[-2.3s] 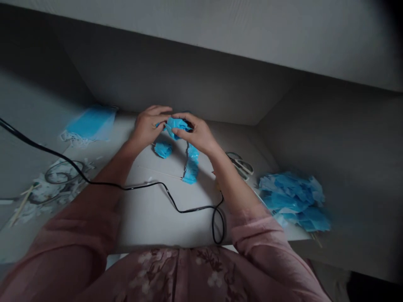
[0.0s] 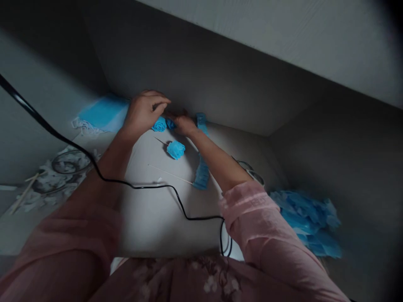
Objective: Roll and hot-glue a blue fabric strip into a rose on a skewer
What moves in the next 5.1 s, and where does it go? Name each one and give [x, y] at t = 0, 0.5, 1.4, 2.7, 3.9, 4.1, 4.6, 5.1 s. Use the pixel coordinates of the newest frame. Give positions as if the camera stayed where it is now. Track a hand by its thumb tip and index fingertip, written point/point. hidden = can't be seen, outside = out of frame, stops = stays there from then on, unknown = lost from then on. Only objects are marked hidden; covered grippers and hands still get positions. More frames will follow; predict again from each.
blue fabric rose: [171, 124] [187, 120] [200, 126] [196, 133] [194, 128] [182, 112] [172, 126] [173, 124]
left hand: [164, 105]/[171, 104] [175, 119]/[185, 106] [193, 126]/[185, 131] [197, 130]/[194, 131] [190, 124]/[183, 127] [163, 96]/[162, 94] [151, 111]/[152, 107] [158, 120]/[155, 110]
right hand: [177, 127]/[164, 119] [185, 119]/[190, 96] [195, 133]/[191, 101] [204, 136]/[194, 114] [191, 135]/[178, 105] [181, 119]/[172, 91] [176, 131]/[165, 111] [186, 124]/[180, 104]

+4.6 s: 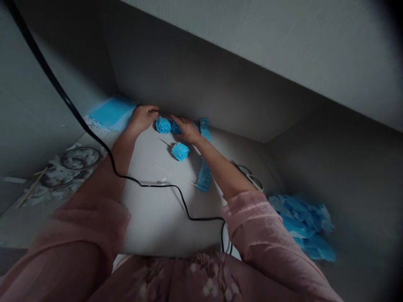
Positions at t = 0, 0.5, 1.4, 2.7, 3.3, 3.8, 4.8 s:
blue fabric rose: [191, 129] [191, 129] hidden hidden hidden hidden [206, 132]
blue fabric rose: [163, 126] [163, 125] [234, 129] [233, 142] [246, 149] [245, 146] [174, 123]
left hand: [157, 114]/[158, 110] [163, 122]/[160, 112] [210, 144]/[212, 101] [210, 148]/[212, 123] [210, 151]/[215, 113] [210, 148]/[210, 108] [165, 124]/[164, 117]
right hand: [180, 134]/[170, 115] [191, 128]/[185, 109] [200, 134]/[207, 116] [241, 134]/[226, 121] [217, 138]/[216, 121] [206, 150]/[212, 118] [223, 139]/[223, 111]

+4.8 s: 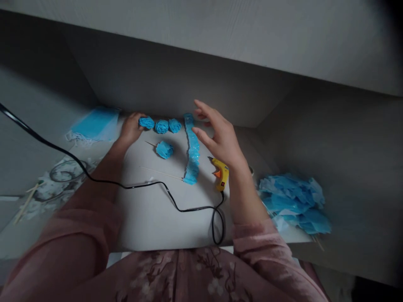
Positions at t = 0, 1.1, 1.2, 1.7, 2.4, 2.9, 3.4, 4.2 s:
blue fabric rose: [174, 126] [163, 128] [163, 127] [173, 125] stops
blue fabric rose: [164, 150] [164, 150] [164, 150] [164, 150] [167, 142] [178, 128] [179, 115] [181, 131]
left hand: [149, 127]/[147, 120] [150, 130]/[155, 121] [149, 130]/[154, 120] [148, 124]/[144, 113] [165, 125]/[170, 119] [169, 130]/[169, 130] [174, 114]/[168, 128] [184, 139]/[180, 136]
right hand: [191, 130]/[188, 103] [168, 133]/[158, 118] [169, 131]/[157, 117] [175, 125]/[163, 110] [163, 149]/[165, 139] [178, 127]/[177, 120] [182, 130]/[190, 105] [175, 146]/[181, 95]

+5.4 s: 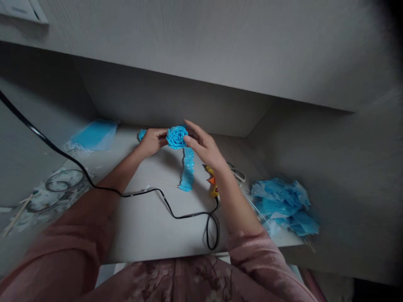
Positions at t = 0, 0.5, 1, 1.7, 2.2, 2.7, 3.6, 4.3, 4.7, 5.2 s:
blue fabric rose: [177, 137] [185, 141] [181, 141] [180, 138] [179, 138] [173, 139] [162, 122] [147, 128] [153, 131] [151, 130]
left hand: [178, 140]/[173, 141] [185, 152]/[184, 147] [185, 149]/[180, 147] [169, 139]/[167, 143] [167, 139]/[168, 140] [178, 142]/[177, 140] [140, 132]/[142, 126] [137, 131]/[141, 128] [142, 131]/[145, 128] [145, 129]/[144, 124]
right hand: [181, 138]/[178, 119] [170, 152]/[188, 107] [170, 154]/[182, 108] [175, 151]/[182, 116] [175, 150]/[188, 116] [176, 154]/[180, 115] [160, 126]/[158, 110] [150, 134]/[141, 118] [155, 136]/[147, 123] [175, 137]/[168, 126]

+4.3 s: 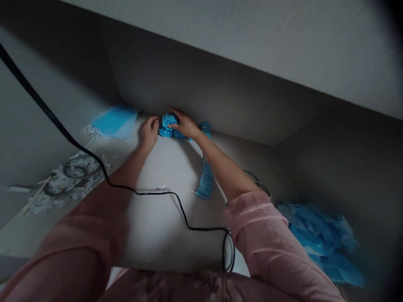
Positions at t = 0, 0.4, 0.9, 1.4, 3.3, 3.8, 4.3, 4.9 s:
left hand: [156, 122]/[160, 119] [162, 123]/[165, 120] [164, 121]/[165, 116] [169, 126]/[170, 117] unknown
right hand: [169, 127]/[163, 108] [174, 130]/[168, 114] [195, 134]/[188, 121] [193, 137]/[186, 125] [249, 227]/[245, 236] [251, 231]/[243, 237] [245, 226]/[235, 229] [229, 191]/[233, 199]

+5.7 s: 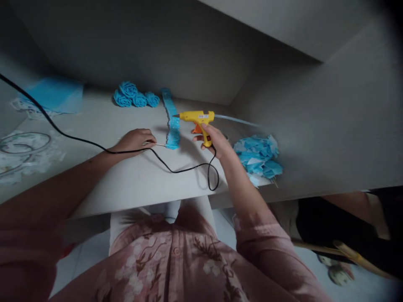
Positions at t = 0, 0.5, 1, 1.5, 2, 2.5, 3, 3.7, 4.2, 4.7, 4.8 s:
yellow hot glue gun: [199, 121] [198, 133] [194, 134] [192, 130] [190, 125] [192, 124] [200, 137] [197, 139] [191, 140] [189, 134] [193, 134]
left hand: [154, 143]/[154, 146] [155, 143]/[155, 146] [154, 142]/[154, 145] [167, 145]/[173, 144] [180, 155]/[189, 147] [174, 153]/[189, 146] [167, 138]/[176, 134] [169, 144]/[177, 144] [150, 145]/[154, 142] [151, 142]/[155, 147] [151, 143]/[153, 147]
right hand: [196, 121]/[195, 127] [193, 136]/[192, 140] [195, 130]/[189, 138] [194, 128]/[187, 132] [190, 124]/[184, 129] [195, 120]/[185, 127] [195, 135]/[192, 138] [192, 138]/[190, 143] [186, 141]/[188, 148] [185, 138]/[189, 143] [190, 138]/[192, 144]

